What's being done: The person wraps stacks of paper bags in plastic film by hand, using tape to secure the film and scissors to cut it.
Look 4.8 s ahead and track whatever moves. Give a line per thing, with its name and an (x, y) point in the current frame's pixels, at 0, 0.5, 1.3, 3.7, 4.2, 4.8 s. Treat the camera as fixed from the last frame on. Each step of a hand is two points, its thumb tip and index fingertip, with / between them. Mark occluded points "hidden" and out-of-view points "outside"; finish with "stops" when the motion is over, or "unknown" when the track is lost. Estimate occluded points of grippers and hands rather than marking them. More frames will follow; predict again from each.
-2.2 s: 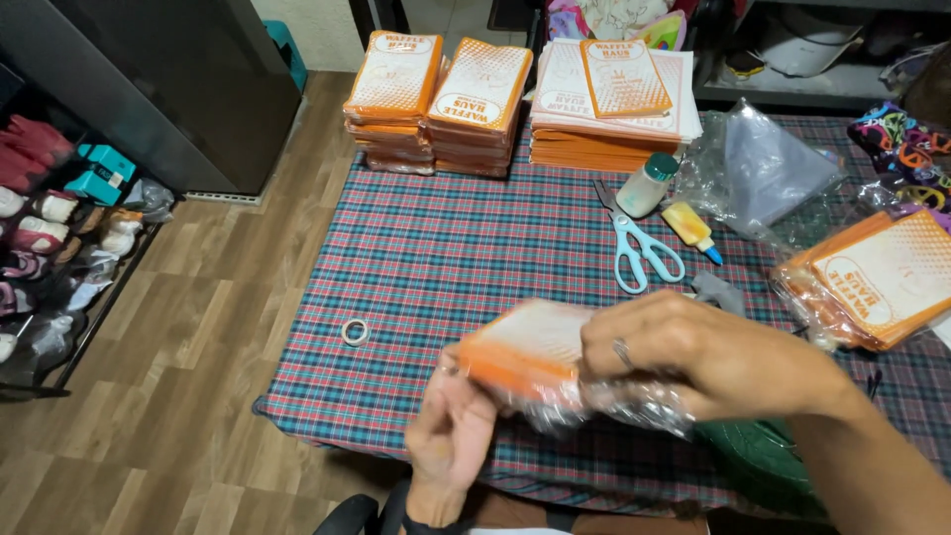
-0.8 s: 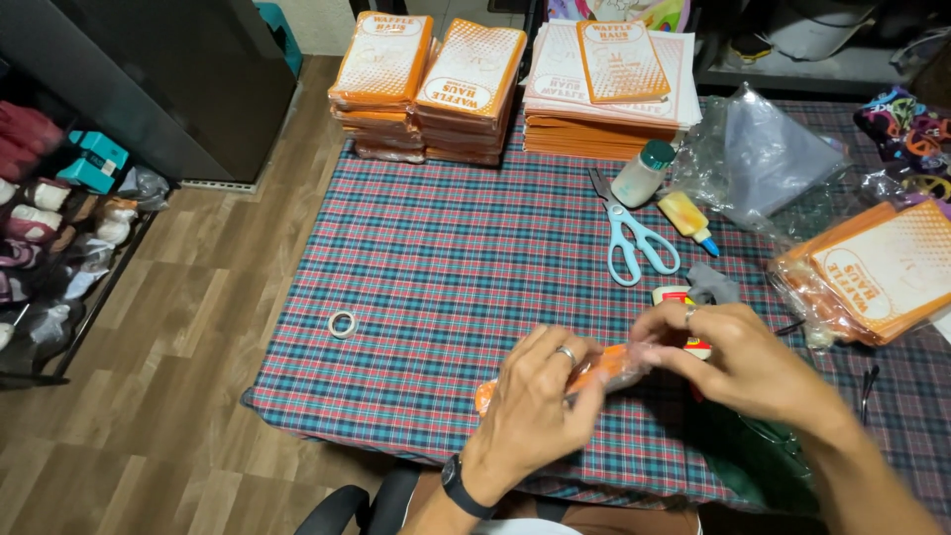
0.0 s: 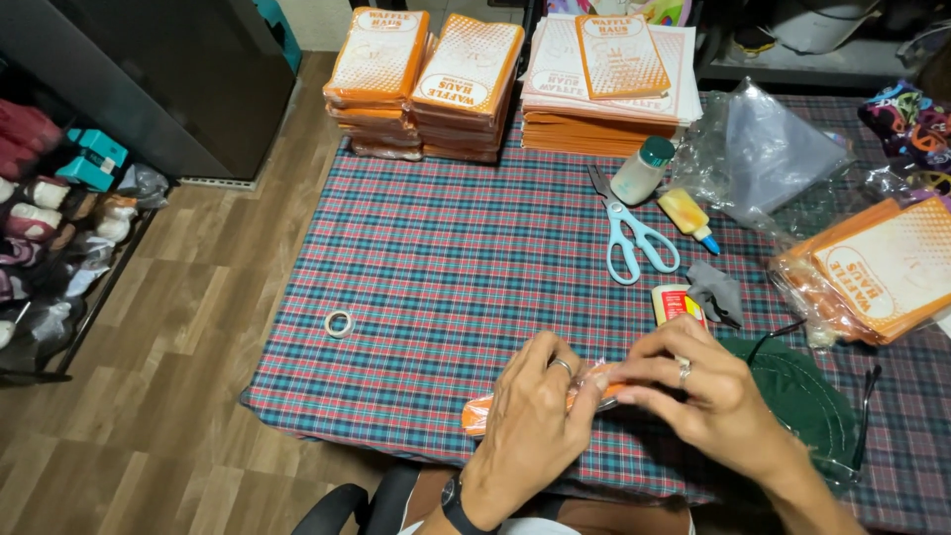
plastic-wrapped stack of orange and white paper bags: (547, 404) (538, 400) (458, 399) hidden (436, 429) (492, 414)
left hand: (598, 375)/(578, 382) (590, 378)/(594, 356) (499, 367)/(503, 353) unknown
right hand: (619, 397)/(614, 372) (622, 376)/(614, 366) (524, 379)/(521, 372) unknown

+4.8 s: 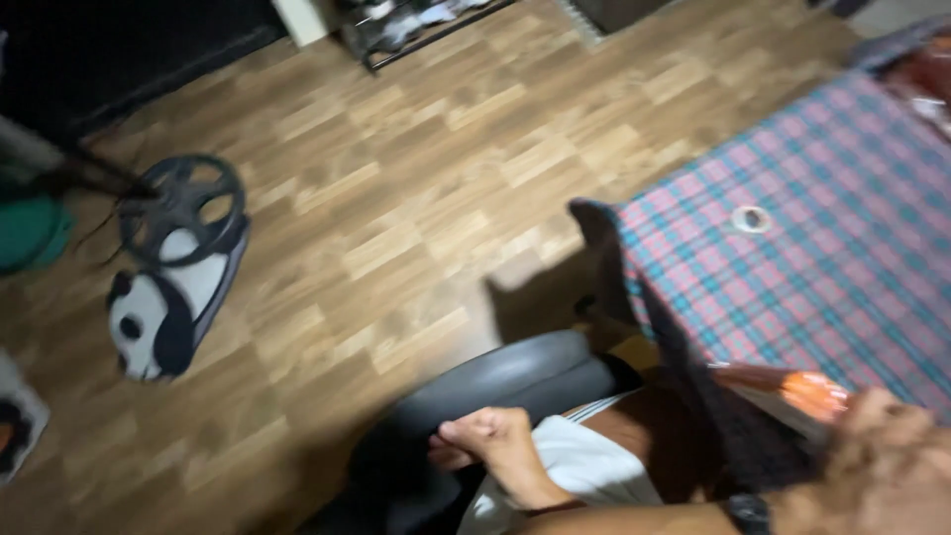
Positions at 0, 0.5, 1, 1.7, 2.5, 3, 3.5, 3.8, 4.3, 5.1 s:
plastic-wrapped stack of orange and white paper bags: (810, 404) (827, 444) (833, 416) (872, 395) (882, 375) (870, 385) (867, 392) (843, 391) (838, 389) (855, 373)
small roll of clear tape: (750, 220) (750, 220) (750, 220) (717, 193) outside outside outside outside outside outside
left hand: (922, 482)/(925, 472) (904, 469)/(884, 482) (938, 438)/(900, 440) (928, 376)/(904, 408) outside/(926, 387) (941, 391)/(919, 397) (950, 399)/outside (922, 399)/(911, 389) (918, 389)/(908, 398) (921, 369)/(930, 386)
right hand: (448, 428)/(444, 437) (694, 504)/(688, 500) (939, 473)/(946, 464) (723, 212)/(722, 203) outside outside outside outside outside outside

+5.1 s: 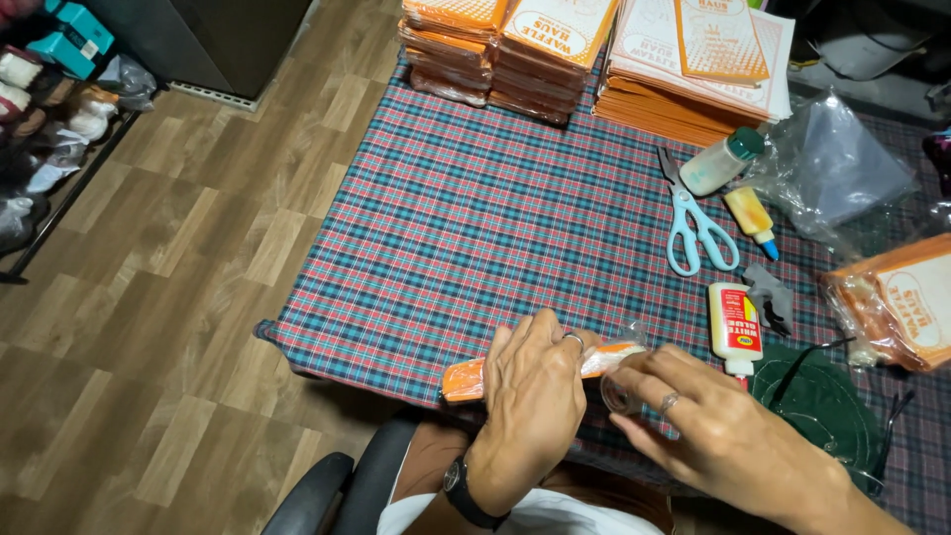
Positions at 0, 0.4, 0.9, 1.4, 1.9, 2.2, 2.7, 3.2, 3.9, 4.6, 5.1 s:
plastic-wrapped stack of orange and white paper bags: (544, 372) (543, 365) (547, 357) (544, 354) (543, 359) (530, 352) (527, 345) (537, 340) (535, 353) (541, 365) (541, 365)
small roll of clear tape: (620, 392) (612, 402) (608, 380) (596, 376) (579, 367) (571, 363) (573, 343) (577, 344) (563, 375) stops
light blue scissors: (689, 218) (689, 218) (689, 218) (689, 218) (689, 218) (689, 218) (689, 218) (718, 223) (673, 416) (682, 415) (681, 414)
left hand: (575, 346)/(595, 345) (570, 337)/(590, 339) (583, 356)/(587, 334) (567, 337)/(580, 320) (593, 337)/(576, 322) (573, 308)/(563, 299) (565, 322)/(572, 295) (592, 344)/(580, 324) (589, 381)/(571, 365) stops
right hand: (615, 424)/(609, 374) (606, 419)/(604, 376) (604, 391)/(602, 360) (589, 387)/(609, 357) (573, 392)/(597, 348) (585, 382)/(606, 351) (696, 254)/(712, 244) (736, 260)/(728, 261) (712, 435)/(688, 458) (715, 428)/(697, 462) (713, 426)/(699, 462)

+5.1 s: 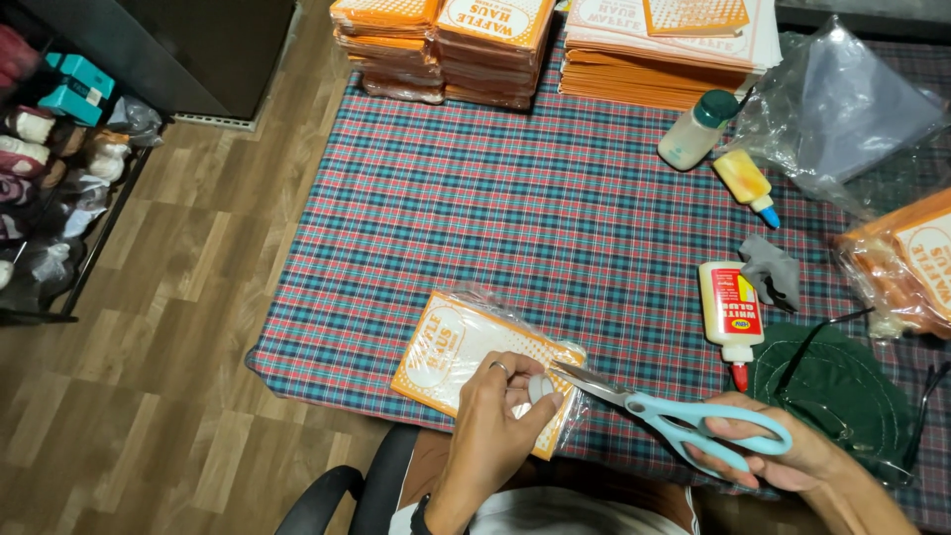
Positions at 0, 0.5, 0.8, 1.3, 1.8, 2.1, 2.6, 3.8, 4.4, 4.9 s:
plastic-wrapped stack of orange and white paper bags: (487, 374) (487, 374) (487, 374) (487, 374) (487, 374) (487, 374) (487, 374) (489, 393) (489, 351) (468, 368)
small roll of clear tape: (539, 389) (526, 394) (519, 394) (532, 397) (525, 402) (525, 403) (525, 409) (400, 317) (395, 336) (397, 382)
light blue scissors: (666, 413) (656, 422) (657, 424) (656, 428) (656, 440) (666, 444) (642, 442) (632, 336) stops
left hand: (557, 396)/(542, 377) (535, 391)/(533, 386) (529, 398)/(529, 390) (547, 411)/(542, 392) (544, 412)/(543, 392) (545, 416)/(542, 392) (545, 423)/(542, 397) (418, 320)/(401, 305) (415, 342)/(394, 315) (420, 388)/(390, 361)
right hand: (702, 424)/(693, 462) (688, 438)/(682, 462) (687, 439)/(682, 464) (686, 444)/(682, 469) (695, 450)/(666, 454) (715, 467)/(681, 476) (687, 454)/(672, 453) (536, 376)/(556, 349) (539, 346)/(564, 307) (498, 381)/(496, 351)

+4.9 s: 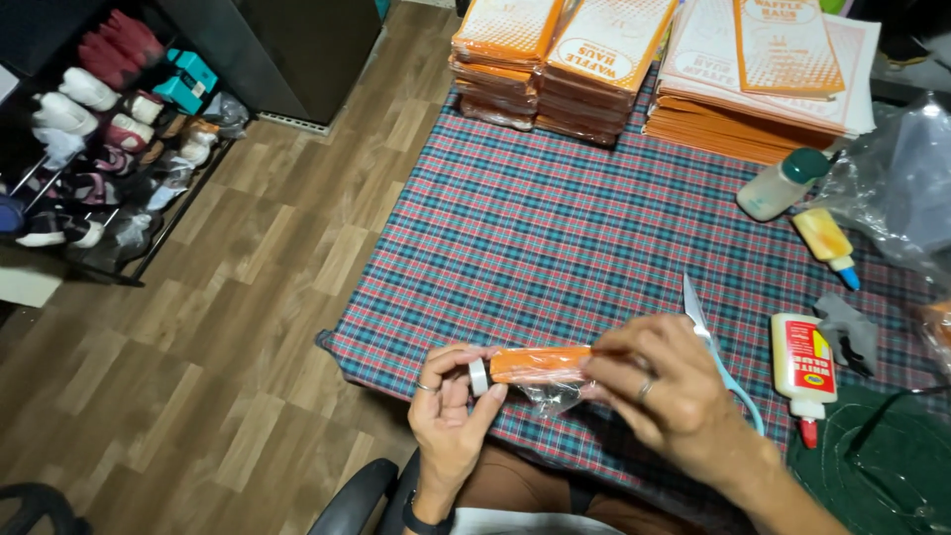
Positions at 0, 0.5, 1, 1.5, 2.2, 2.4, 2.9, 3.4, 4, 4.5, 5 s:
plastic-wrapped stack of orange and white paper bags: (572, 369) (593, 364) (591, 371) stops
left hand: (499, 387)/(476, 357) (501, 387)/(474, 360) (504, 381)/(478, 354) (503, 382)/(476, 352) (497, 371)/(474, 346) (498, 376)/(470, 347) (497, 375)/(470, 345) (500, 368)/(471, 345) (494, 372)/(467, 347) (498, 369)/(465, 346) (489, 369)/(466, 348)
right hand: (584, 389)/(588, 360) (543, 383)/(533, 350) (523, 380)/(508, 354) (501, 373)/(508, 366) (515, 389)/(501, 359) (498, 383)/(500, 366) (503, 383)/(492, 372) (518, 380)/(510, 356) (503, 374)/(502, 361) (521, 398)/(498, 369) (534, 396)/(533, 370)

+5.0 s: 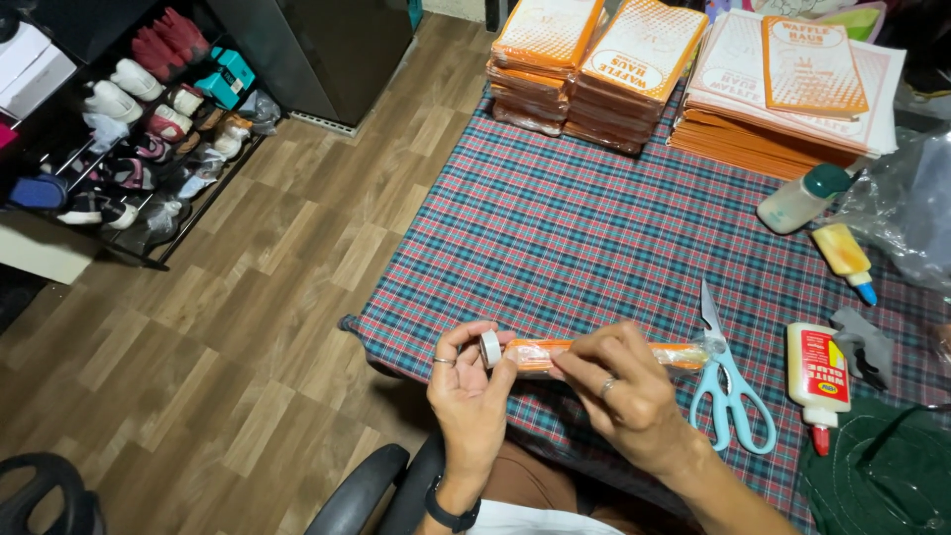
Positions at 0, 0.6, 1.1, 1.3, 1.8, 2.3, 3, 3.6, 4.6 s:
plastic-wrapped stack of orange and white paper bags: (605, 357) (605, 355) (602, 359) (605, 359) (610, 379) (606, 385) (608, 385) (615, 385) (588, 389)
small roll of clear tape: (490, 349) (492, 350) (486, 361) (494, 371) (511, 404) (520, 412) (505, 381) (488, 335) (476, 431)
left hand: (511, 351)/(491, 329) (517, 353)/(493, 332) (512, 364)/(486, 340) (513, 379)/(492, 351) (530, 418)/(517, 384) (540, 432)/(526, 392) (519, 360)/(513, 334) (503, 346)/(495, 339) (476, 435)/(475, 416)
right hand: (555, 374)/(555, 349) (539, 372)/(546, 348) (537, 380)/(534, 357) (539, 380)/(534, 359) (543, 412)/(532, 378) (542, 435)/(525, 386) (547, 425)/(538, 398) (554, 421)/(538, 395) (519, 441)/(520, 423)

